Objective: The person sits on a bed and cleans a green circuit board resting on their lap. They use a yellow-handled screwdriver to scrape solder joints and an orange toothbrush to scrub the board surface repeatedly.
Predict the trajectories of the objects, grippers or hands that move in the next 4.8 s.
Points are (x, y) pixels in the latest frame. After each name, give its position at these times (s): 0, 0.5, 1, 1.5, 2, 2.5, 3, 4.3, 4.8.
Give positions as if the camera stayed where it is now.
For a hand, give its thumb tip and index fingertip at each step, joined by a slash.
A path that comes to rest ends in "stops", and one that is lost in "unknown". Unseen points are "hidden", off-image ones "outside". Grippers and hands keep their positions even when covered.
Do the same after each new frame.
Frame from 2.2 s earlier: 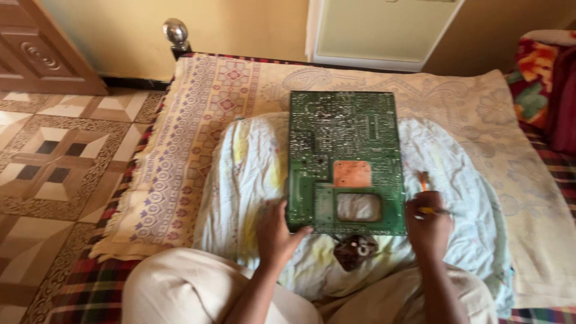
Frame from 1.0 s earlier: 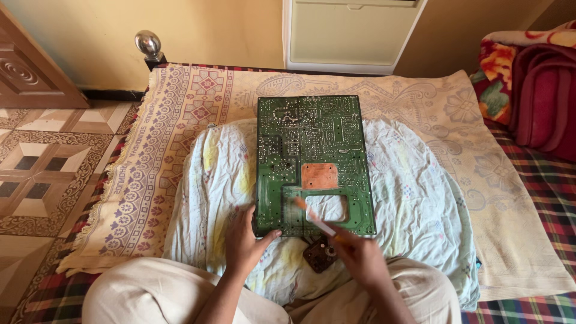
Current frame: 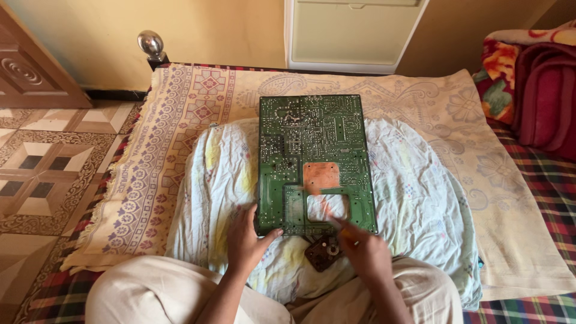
orange toothbrush: (331, 216) (326, 234) (335, 221) (315, 223) (311, 234) (317, 212) (345, 216) (387, 215) (387, 215)
thin metal screwdriver: (345, 232) (333, 244) (358, 241) (327, 237) (319, 245) hidden hidden (320, 232) (312, 225)
right hand: (345, 237)/(339, 221) (342, 253)/(340, 238) (350, 244)/(347, 225) (326, 245)/(322, 241) (327, 250)/(323, 240) (323, 234)/(321, 229) (345, 230)/(345, 224) (324, 238)/(312, 218) (319, 238)/(306, 211)

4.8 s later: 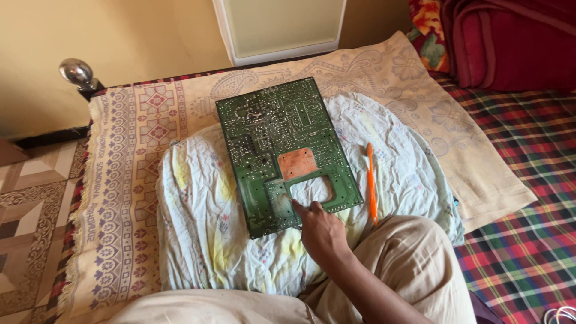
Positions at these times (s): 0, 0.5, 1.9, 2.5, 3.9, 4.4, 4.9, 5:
thin metal screwdriver: (304, 212) (307, 202) (330, 214) (328, 201) (330, 216) (321, 210) (316, 200) (321, 216)
right hand: (314, 223)/(295, 201) (324, 221)/(305, 196) (338, 218)/(320, 205) (337, 205)/(321, 196) (337, 219)/(321, 207) (327, 215)/(312, 203) (325, 205)/(308, 196) (329, 219)/(312, 207)

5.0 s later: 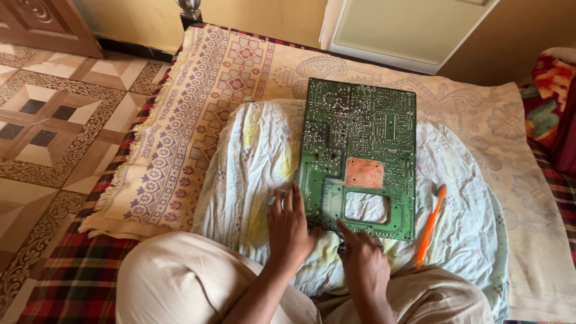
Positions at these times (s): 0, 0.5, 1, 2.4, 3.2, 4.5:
thin metal screwdriver: (345, 231) (346, 222) (348, 213) (342, 191) (342, 216) (332, 219)
left hand: (321, 231)/(293, 184) (319, 229)/(292, 185) (321, 229)/(293, 186) (318, 229)/(294, 187) (319, 229)/(295, 186) (313, 223)/(293, 186)
right hand: (352, 238)/(339, 218) (354, 225)/(341, 208) (358, 219)/(342, 202) (356, 201)/(337, 185) (359, 227)/(339, 206) (343, 225)/(326, 209)

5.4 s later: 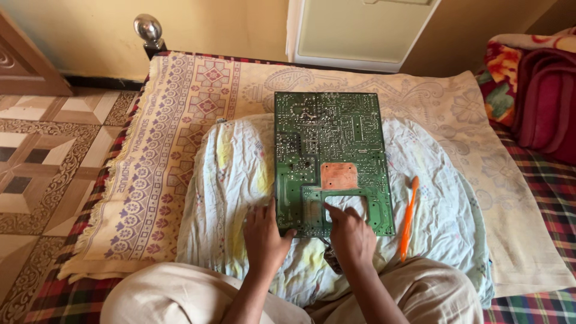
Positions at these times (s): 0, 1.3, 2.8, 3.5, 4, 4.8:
thin metal screwdriver: (333, 211) (319, 218) (280, 227) (280, 229) (272, 233) (274, 240)
left hand: (294, 232)/(271, 198) (305, 232)/(296, 213) (278, 235)/(291, 207) (286, 235)/(294, 212) (277, 236)/(290, 222) (282, 236)/(286, 229)
right hand: (337, 214)/(326, 205) (323, 223)/(318, 203) (317, 240)/(321, 211) (316, 241)/(321, 213) stops

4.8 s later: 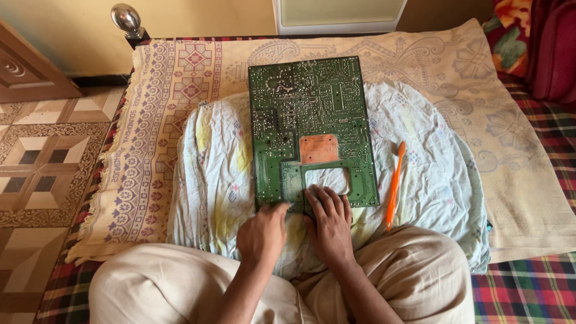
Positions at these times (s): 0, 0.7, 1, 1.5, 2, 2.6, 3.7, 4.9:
thin metal screwdriver: (272, 218) (278, 205) (272, 220) (258, 211) (271, 215) (259, 218) (264, 211) (243, 203)
left hand: (278, 213)/(283, 207) (284, 202)/(286, 198) (283, 216)/(285, 211) (286, 204)/(284, 203) (289, 208)/(290, 207) (289, 210)/(287, 211) (293, 203)/(291, 206) (270, 191)/(271, 191)
right hand: (307, 217)/(310, 190) (306, 218)/(309, 191) (307, 218)/(309, 191) (305, 217)/(308, 191) (304, 217)/(308, 192) (310, 217)/(315, 193) (303, 218)/(312, 192) (295, 215)/(305, 189)

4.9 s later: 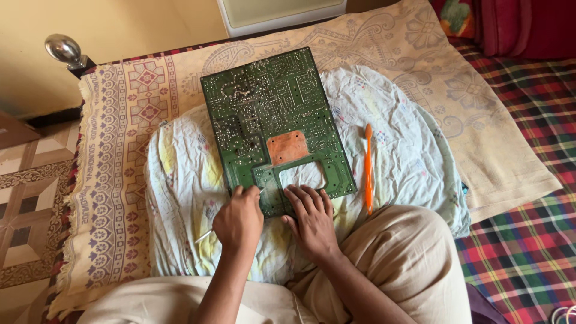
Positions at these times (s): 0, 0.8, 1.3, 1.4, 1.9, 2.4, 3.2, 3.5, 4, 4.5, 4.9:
thin metal screwdriver: (229, 216) (230, 232) (227, 228) (228, 225) (215, 207) (219, 202) (217, 200) (212, 192) (224, 218) (233, 207) (235, 204)
left hand: (255, 198)/(255, 198) (254, 214)/(256, 209) (250, 207)/(252, 207) (251, 209)/(254, 205) (242, 187)/(242, 188) (243, 185)/(243, 185) (241, 181)/(239, 184) (240, 173)/(238, 177) (249, 197)/(250, 189) (252, 193)/(251, 192) (253, 191)/(252, 190)

